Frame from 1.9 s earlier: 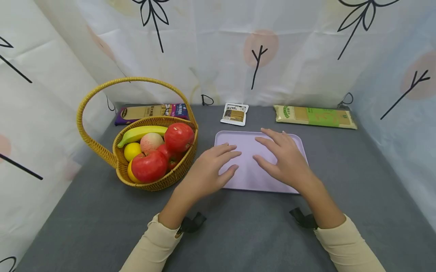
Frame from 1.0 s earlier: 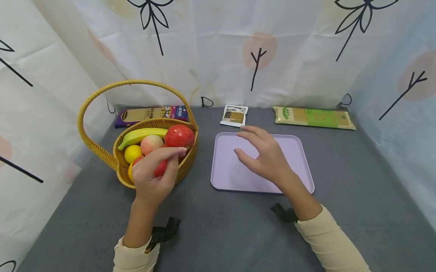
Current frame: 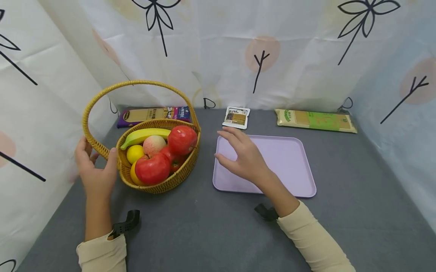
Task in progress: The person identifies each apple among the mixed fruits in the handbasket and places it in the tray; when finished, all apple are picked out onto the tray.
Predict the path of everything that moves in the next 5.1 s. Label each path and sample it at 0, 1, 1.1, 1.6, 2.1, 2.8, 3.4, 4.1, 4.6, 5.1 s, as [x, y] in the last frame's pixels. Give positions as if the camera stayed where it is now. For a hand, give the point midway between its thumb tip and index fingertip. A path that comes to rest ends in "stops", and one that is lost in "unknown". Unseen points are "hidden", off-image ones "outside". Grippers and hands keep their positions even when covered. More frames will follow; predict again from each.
red apple: [183, 140] [181, 140] [181, 140] [181, 141] [202, 128] [225, 137] [223, 136] [226, 134] stops
left hand: [97, 141] [115, 151] stops
right hand: [216, 144] [181, 142] [179, 141] [178, 140] [198, 126] [219, 134] [218, 132] [222, 132] [219, 135] [222, 133]

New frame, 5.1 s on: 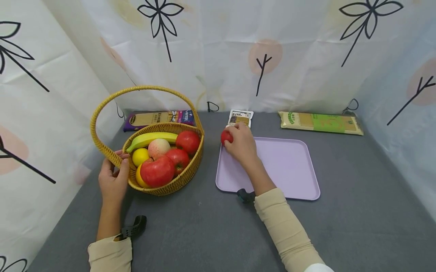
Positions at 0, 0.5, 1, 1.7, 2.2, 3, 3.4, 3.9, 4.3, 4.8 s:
red apple: [157, 172] [157, 172] [157, 172] [157, 172] [157, 172] [157, 172] [158, 171] [161, 172] [165, 173] [178, 166]
right hand: [225, 136] [218, 141] [206, 144] [189, 158] [179, 168] [162, 173] [152, 169] [154, 173] [159, 175] [173, 168]

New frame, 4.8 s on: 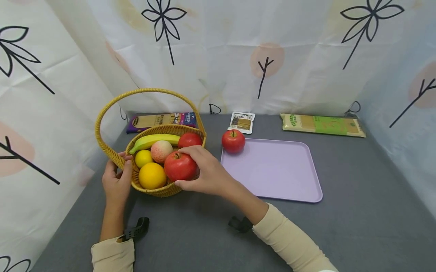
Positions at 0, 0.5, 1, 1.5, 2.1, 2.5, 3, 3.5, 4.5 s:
red apple: [181, 167] [186, 163] [189, 160] [189, 160] [192, 158] [193, 158] [193, 158] [199, 153] [223, 138]
right hand: [176, 169] [182, 164] [184, 161] [185, 161] [188, 159] [188, 159] [188, 159] [194, 153] [219, 137]

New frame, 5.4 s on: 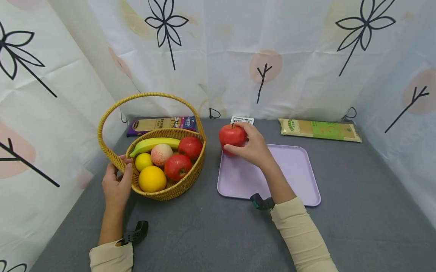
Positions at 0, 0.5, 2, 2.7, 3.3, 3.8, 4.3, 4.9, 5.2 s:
red apple: [233, 138] [234, 139] [235, 144] [252, 147] [259, 150] [256, 148] stops
red apple: [190, 147] [190, 147] [190, 147] [190, 147] [190, 147] [190, 147] [190, 147] [178, 148] [177, 145]
right hand: [229, 135] [230, 135] [232, 143] [248, 146] [257, 149] [257, 141] [188, 149] [174, 145] [170, 144]

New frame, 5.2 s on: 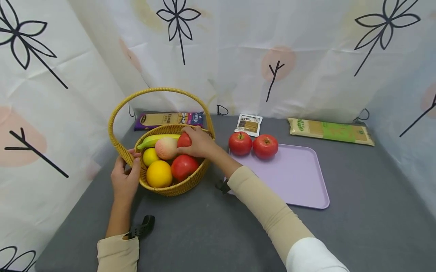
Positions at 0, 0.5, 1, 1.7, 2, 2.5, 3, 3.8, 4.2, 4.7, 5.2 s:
red apple: [187, 141] [187, 141] [192, 146] [199, 151] [203, 154] [209, 156] [216, 157] [225, 158] [231, 154] [237, 152] [237, 153]
right hand: [178, 140] [183, 132] [188, 135] [196, 141] [199, 144] [205, 146] [213, 147] [221, 148] [228, 145] [234, 143] [233, 144]

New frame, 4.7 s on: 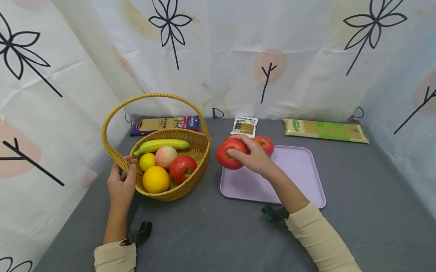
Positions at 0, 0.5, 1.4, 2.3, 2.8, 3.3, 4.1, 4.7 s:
red apple: [232, 154] [232, 155] [230, 160] [234, 159] [229, 168] [230, 166] [246, 156] [281, 138]
right hand: [228, 145] [227, 147] [226, 151] [229, 151] [223, 160] [225, 159] [242, 149] [281, 128]

